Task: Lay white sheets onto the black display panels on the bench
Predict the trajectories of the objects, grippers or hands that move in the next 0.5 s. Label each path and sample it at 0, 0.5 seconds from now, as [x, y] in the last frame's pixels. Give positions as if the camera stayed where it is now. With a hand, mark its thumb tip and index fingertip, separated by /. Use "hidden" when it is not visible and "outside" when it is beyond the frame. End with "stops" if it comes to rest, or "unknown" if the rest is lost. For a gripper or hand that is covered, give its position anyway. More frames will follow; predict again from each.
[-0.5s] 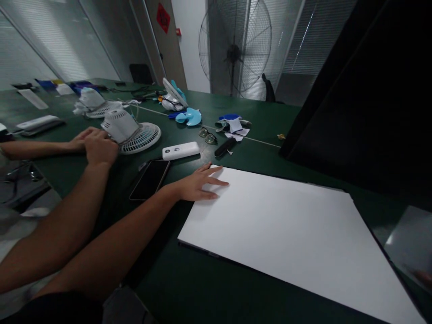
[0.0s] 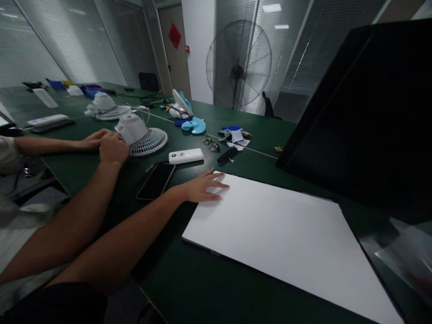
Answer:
left hand: [219, 199]/[227, 188] [221, 186]/[224, 177]

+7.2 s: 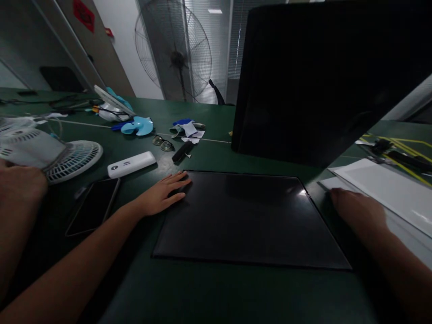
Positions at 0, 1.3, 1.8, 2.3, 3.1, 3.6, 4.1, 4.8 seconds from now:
opaque white sheet: [391, 191] [391, 191] [391, 191] [391, 191] [391, 191] [391, 191] [406, 200] [276, 209]
frosted grey-white sheet: [378, 212] [258, 220] [246, 216] [248, 215] [248, 215] hidden hidden hidden
glossy translucent film sheet: [395, 193] [395, 193] [395, 193] [344, 216] [298, 235] [251, 217] [245, 215] hidden
left hand: [184, 195]/[191, 181] [174, 186]/[182, 171] [182, 196]/[189, 181] [184, 193]/[190, 182] [181, 191]/[188, 181] [183, 203]/[189, 182] stops
right hand: [334, 194]/[333, 199] [195, 221]/[198, 202] [298, 185]/[301, 174] unknown

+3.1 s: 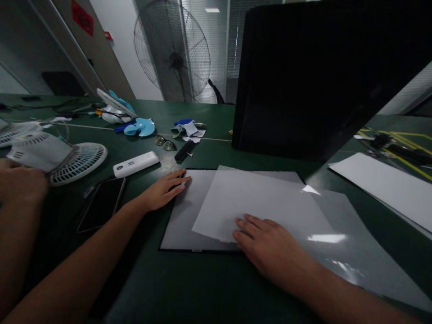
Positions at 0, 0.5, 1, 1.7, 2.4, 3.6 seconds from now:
opaque white sheet: [388, 183] [388, 183] [403, 191] [275, 201] [249, 209] [245, 212]
glossy translucent film sheet: [297, 225] [252, 210] [246, 210] hidden hidden hidden
left hand: [184, 188]/[191, 179] [187, 200]/[192, 179] [187, 200]/[191, 179] [187, 201]/[191, 179] [187, 196]/[191, 177] [187, 196]/[189, 175]
right hand: [246, 246]/[234, 238] [226, 257]/[215, 233] [370, 193]/[376, 196] [262, 240]/[248, 235] [251, 243]/[248, 220] unknown

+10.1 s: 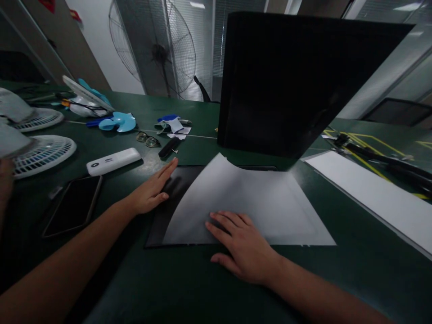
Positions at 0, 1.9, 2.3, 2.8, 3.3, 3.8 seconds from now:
opaque white sheet: [375, 191] hidden [245, 197] [232, 200] stops
frosted grey-white sheet: [246, 205] [231, 201] hidden hidden hidden hidden
glossy translucent film sheet: hidden [347, 175] [347, 175] [347, 175] [348, 189] [344, 188]
left hand: [169, 197]/[176, 162] [176, 196]/[183, 181] [174, 191]/[180, 169] [176, 198]/[182, 180] stops

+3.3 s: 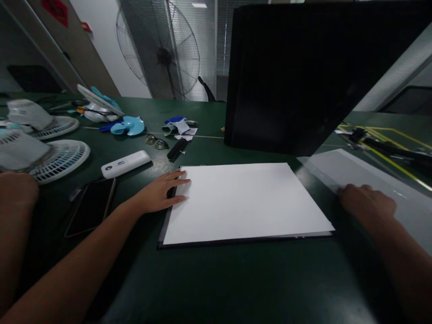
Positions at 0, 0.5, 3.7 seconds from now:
glossy translucent film sheet: [371, 189] [367, 188] [250, 209]
left hand: [185, 199]/[190, 182] [185, 199]/[190, 182] [166, 185]/[184, 170]
right hand: [339, 188]/[347, 194] [322, 185]/[336, 191] [279, 236]/[259, 230]

